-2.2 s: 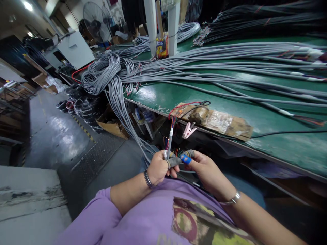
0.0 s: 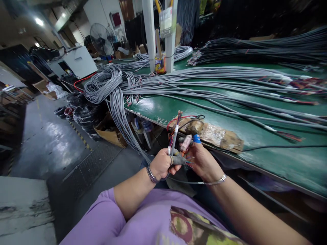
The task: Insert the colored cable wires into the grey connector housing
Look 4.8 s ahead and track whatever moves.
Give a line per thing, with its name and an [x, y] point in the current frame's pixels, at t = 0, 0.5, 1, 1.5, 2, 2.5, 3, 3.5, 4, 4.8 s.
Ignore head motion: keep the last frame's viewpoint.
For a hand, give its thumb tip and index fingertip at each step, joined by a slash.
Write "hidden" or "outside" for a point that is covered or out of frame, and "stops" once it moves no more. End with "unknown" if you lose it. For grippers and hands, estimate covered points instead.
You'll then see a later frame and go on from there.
grey cables with colored wire ends: [173, 144] [170, 144] [169, 143] [171, 142] [171, 145] [170, 143] [169, 146] stops
left hand: [189, 158]/[179, 161] [187, 158]/[178, 162] [186, 156]/[177, 161] [188, 156]/[178, 160] [189, 158]/[178, 162] [186, 156]/[178, 160] [185, 157]/[176, 163] [183, 153]/[176, 158] stops
right hand: [196, 134]/[183, 144] [190, 138]/[185, 145] [193, 138]/[185, 145] [192, 136]/[183, 141] [192, 137]/[185, 142] [190, 136]/[185, 141] [190, 138]/[184, 142] [190, 140]/[186, 144] [193, 136]/[183, 140] [192, 138]/[186, 142]

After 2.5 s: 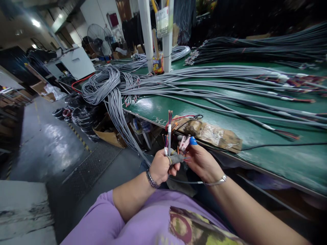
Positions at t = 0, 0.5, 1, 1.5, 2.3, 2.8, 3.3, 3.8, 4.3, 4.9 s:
right hand: [189, 137]/[183, 141] [188, 138]/[183, 142] [188, 140]/[184, 144] [191, 136]/[181, 140] [191, 138]/[184, 142] [193, 137]/[184, 144] [192, 135]/[182, 141] [191, 135]/[182, 139] [193, 135]/[182, 141] [183, 155]/[181, 155]

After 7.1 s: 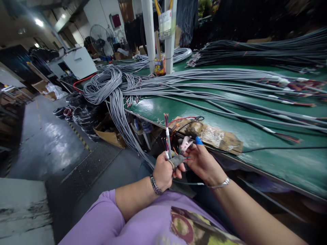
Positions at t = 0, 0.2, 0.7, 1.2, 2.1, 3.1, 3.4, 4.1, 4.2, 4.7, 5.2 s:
grey cables with colored wire ends: [169, 146] [168, 149] [167, 145] [169, 145] [178, 162] [172, 158] [167, 155] [167, 152] [166, 152] [163, 153] [160, 152]
left hand: [184, 156]/[178, 159] [182, 158]/[178, 162] [182, 152]/[178, 157] [183, 152]/[178, 158] [192, 175]/[186, 177] [191, 169]/[191, 179] [183, 163]/[187, 173] [183, 161]/[181, 169] [183, 160]/[181, 169] [178, 157]/[177, 165] [175, 156]/[174, 166]
right hand: [194, 137]/[185, 144] [191, 137]/[183, 145] [193, 138]/[182, 145] [193, 136]/[180, 144] [179, 166]/[179, 168] [195, 151]/[197, 155] [186, 160]/[182, 160] [181, 158]/[184, 164] [181, 158]/[184, 164] [181, 158]/[185, 163] [184, 159]/[187, 168]

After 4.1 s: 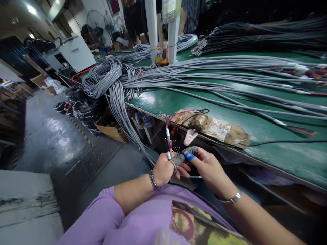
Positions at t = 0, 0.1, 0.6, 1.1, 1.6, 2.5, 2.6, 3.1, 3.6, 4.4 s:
grey cables with colored wire ends: [169, 146] [169, 146] [165, 147] [162, 146] [167, 148] [167, 148] [165, 147] [163, 144] [169, 137] [171, 138]
left hand: [186, 155]/[184, 163] [185, 154]/[183, 163] [181, 151]/[179, 158] [178, 150]/[176, 160] [183, 155]/[180, 166] [183, 157]/[179, 166] [182, 155]/[178, 164] [180, 151]/[178, 159] [188, 146]/[183, 153] [189, 147]/[182, 155]
right hand: [183, 152]/[186, 158] [183, 152]/[187, 158] [184, 152]/[188, 157] [187, 153]/[190, 162] [183, 153]/[184, 150] [183, 154]/[186, 151] [183, 154]/[186, 151] [201, 134]/[191, 142] [193, 130]/[188, 139] [193, 130]/[188, 139]

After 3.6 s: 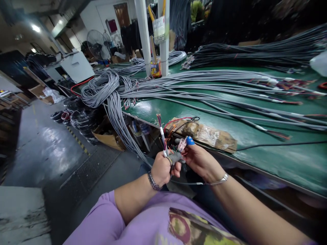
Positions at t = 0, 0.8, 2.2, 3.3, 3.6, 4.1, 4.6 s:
grey cables with colored wire ends: [165, 144] [166, 145] [163, 146] [162, 148] [158, 149] [159, 148] [160, 148]
left hand: [182, 153]/[178, 160] [183, 154]/[177, 161] [180, 154]/[180, 159] [179, 154]/[178, 160] [175, 153]/[175, 160] [176, 150]/[176, 158] [178, 152]/[176, 161]

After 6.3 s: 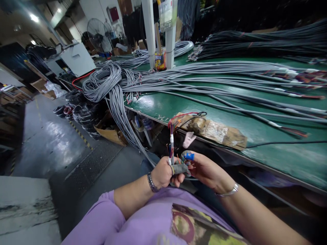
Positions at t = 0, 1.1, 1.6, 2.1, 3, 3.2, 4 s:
grey cables with colored wire ends: [172, 152] [168, 153] [168, 143] [168, 141] [166, 146] [167, 147] [173, 155]
left hand: [188, 165]/[185, 172] [184, 159]/[181, 170] [186, 150]/[184, 158] [185, 146]/[183, 154] [184, 154]/[181, 162] [185, 156]/[181, 164] [191, 163]/[184, 172]
right hand: [186, 155]/[188, 159] [184, 158]/[184, 156] [194, 136]/[188, 146] [196, 132]/[183, 142] [198, 143]/[189, 150] [194, 149]/[188, 154] [186, 161]/[188, 164]

